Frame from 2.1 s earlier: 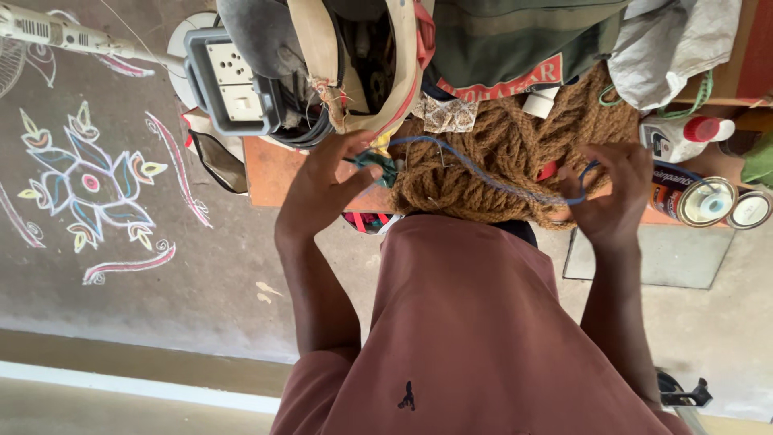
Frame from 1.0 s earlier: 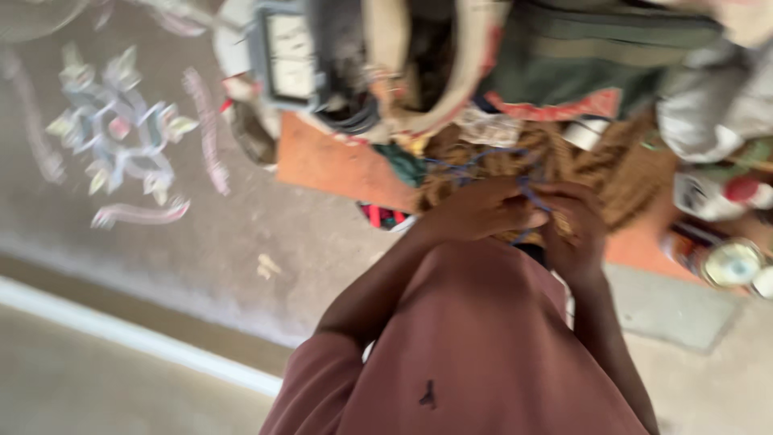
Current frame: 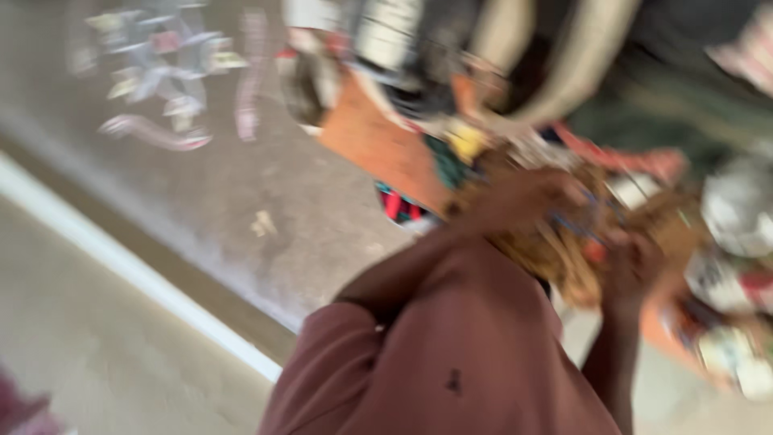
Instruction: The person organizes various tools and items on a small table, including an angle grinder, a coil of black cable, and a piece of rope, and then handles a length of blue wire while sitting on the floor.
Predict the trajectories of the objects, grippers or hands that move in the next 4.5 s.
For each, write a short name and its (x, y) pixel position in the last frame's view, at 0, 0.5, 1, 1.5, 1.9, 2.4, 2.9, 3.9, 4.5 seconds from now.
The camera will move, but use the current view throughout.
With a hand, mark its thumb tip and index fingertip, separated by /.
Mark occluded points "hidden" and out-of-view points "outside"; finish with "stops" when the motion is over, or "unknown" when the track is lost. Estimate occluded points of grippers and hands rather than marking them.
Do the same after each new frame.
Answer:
thin blue wire: (582, 217) (642, 232) (678, 227) (663, 221) (667, 234) (656, 240) (600, 262) (734, 203) (733, 295)
left hand: (575, 211)/(590, 202) (643, 199)/(653, 191) (675, 213)/(683, 207) (675, 206)/(686, 199) (672, 235)/(684, 229) (572, 154)/(572, 140) (568, 134)/(555, 143) (587, 196)/(582, 211) (626, 301)/(633, 304)
right hand: (617, 233)/(610, 249) (635, 264)/(652, 262) (639, 235)/(650, 243) (646, 242)/(656, 225) (675, 239)/(682, 227) outside (746, 330)/(749, 323) (703, 393)/(759, 399) (722, 305)/(704, 269)

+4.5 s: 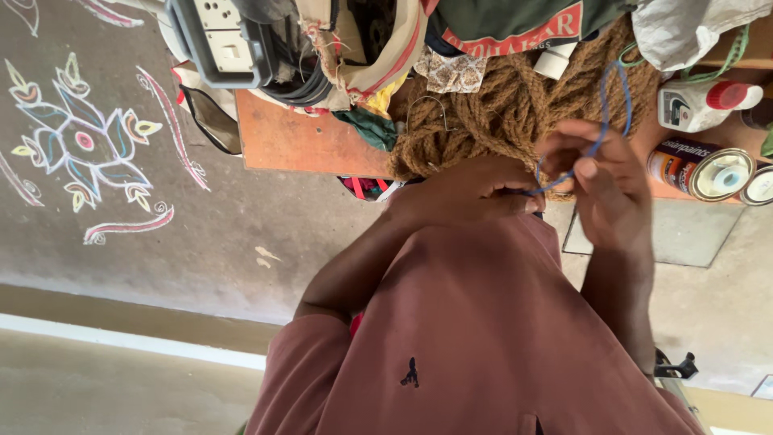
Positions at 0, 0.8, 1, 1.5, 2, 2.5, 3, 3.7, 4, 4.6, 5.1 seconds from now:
thin blue wire: (598, 143) (597, 69) (570, 25) (603, 75) (546, 94) (479, 92) (451, 77) (442, 120) (492, 97) (455, 92) (448, 116)
left hand: (528, 208)/(540, 202) (496, 82)/(509, 87) (491, 87)/(505, 104) (534, 122)/(547, 74) (503, 94)/(514, 90) (426, 43)/(440, 74) (392, 23)/(424, 21) (401, 51)/(408, 44) (463, 94)/(482, 70) (392, 62)/(403, 90) (392, 72)/(424, 71)
right hand: (591, 163)/(562, 137) (687, 204)/(681, 183) (695, 152)/(720, 135) (564, 111)/(567, 96) (501, 156)/(499, 100) (511, 167)/(504, 166) (578, 166)/(575, 165) (537, 146)/(537, 152) (581, 103)/(582, 104) (539, 139)/(531, 126) (545, 173)/(533, 182)

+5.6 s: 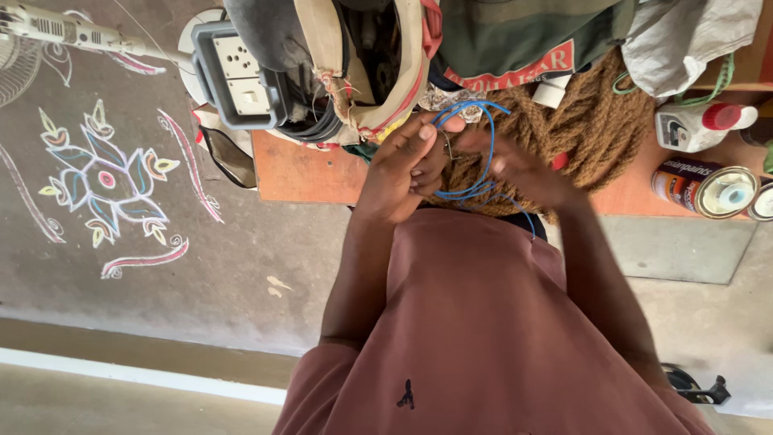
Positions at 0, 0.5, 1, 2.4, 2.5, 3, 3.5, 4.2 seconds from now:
thin blue wire: (486, 151) (419, 133) (511, 153) (519, 179) (508, 179) (533, 177) (521, 179) (507, 144)
left hand: (423, 126)/(453, 128) (342, 101)/(373, 90) (479, 158)/(496, 161) (480, 172)/(491, 168) (476, 168)/(478, 165) (492, 165)/(501, 175) (495, 172)/(503, 189) (488, 140)/(506, 149)
right hand: (491, 167)/(464, 145) (534, 201)/(534, 224) (576, 128)/(584, 142) (579, 118)/(595, 140) (574, 117)/(593, 143) (557, 94)/(573, 103) (537, 83)/(556, 94) (531, 142)/(518, 129)

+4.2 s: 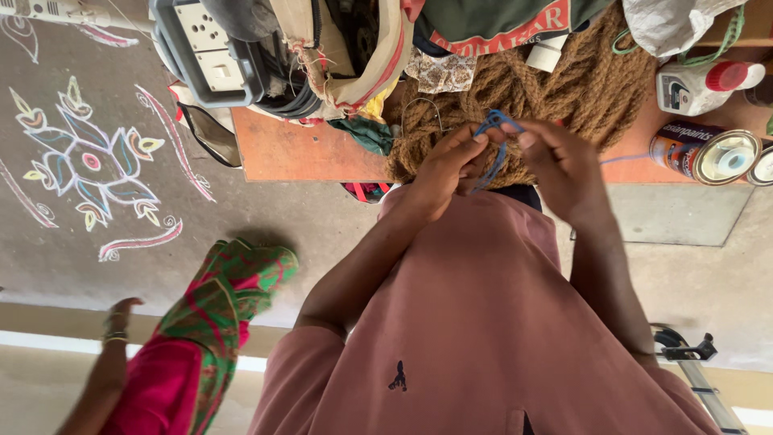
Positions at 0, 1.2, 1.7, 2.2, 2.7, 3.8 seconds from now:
thin blue wire: (499, 139) (446, 128) (456, 119) (504, 139) (499, 139) (489, 120)
left hand: (480, 134)/(498, 143) (431, 97)/(448, 92) (422, 92)/(445, 86) (473, 131)/(503, 135) (453, 117)/(483, 129) (442, 103)/(471, 107)
right hand: (523, 137)/(511, 123) (487, 198)/(475, 177) (475, 212)/(463, 205) (504, 154)/(488, 139) (542, 152)/(528, 122) (526, 131)/(502, 135)

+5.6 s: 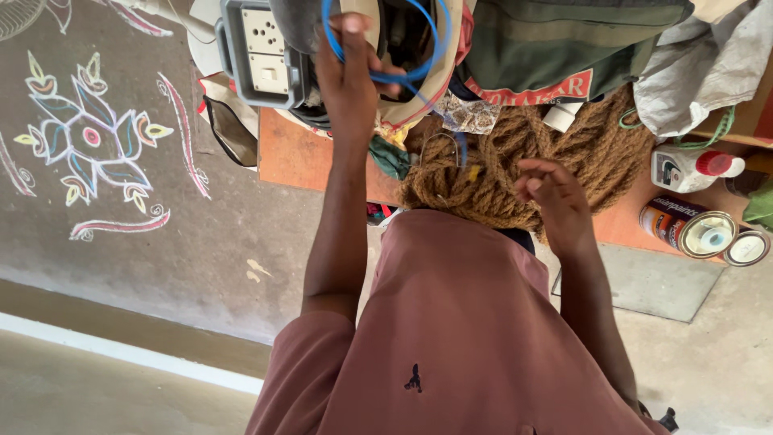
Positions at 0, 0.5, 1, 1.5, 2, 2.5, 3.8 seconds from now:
thin blue wire: (393, 54) (423, 20) (419, 14) (419, 14) hidden hidden hidden
left hand: (349, 31)/(368, 28) (409, 42)/(376, 5) (412, 66)/(392, 32) (414, 76)/(398, 44) (401, 97)/(382, 68) (426, 216)/(407, 196) (464, 317)/(453, 319)
right hand: (535, 182)/(523, 168) (501, 190)/(494, 169) (490, 215)/(490, 186) (482, 224)/(482, 223) (494, 224)/(491, 220) (495, 224)/(490, 206) (496, 216)/(483, 205)

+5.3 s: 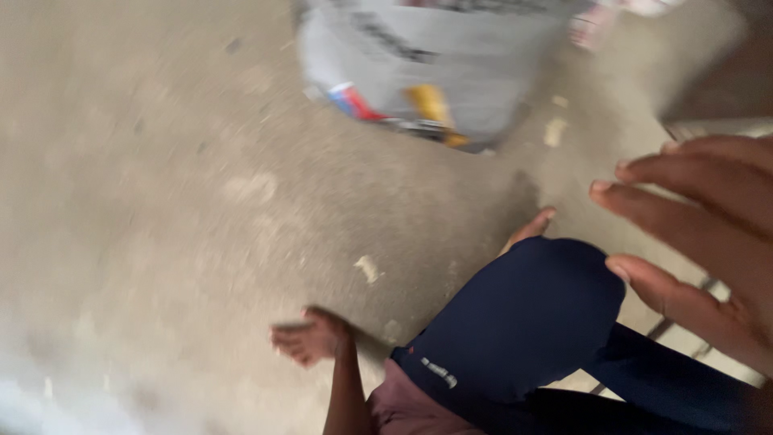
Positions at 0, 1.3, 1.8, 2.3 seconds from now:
left hand: (302, 308)/(271, 329) (731, 348)/(768, 310) outside outside

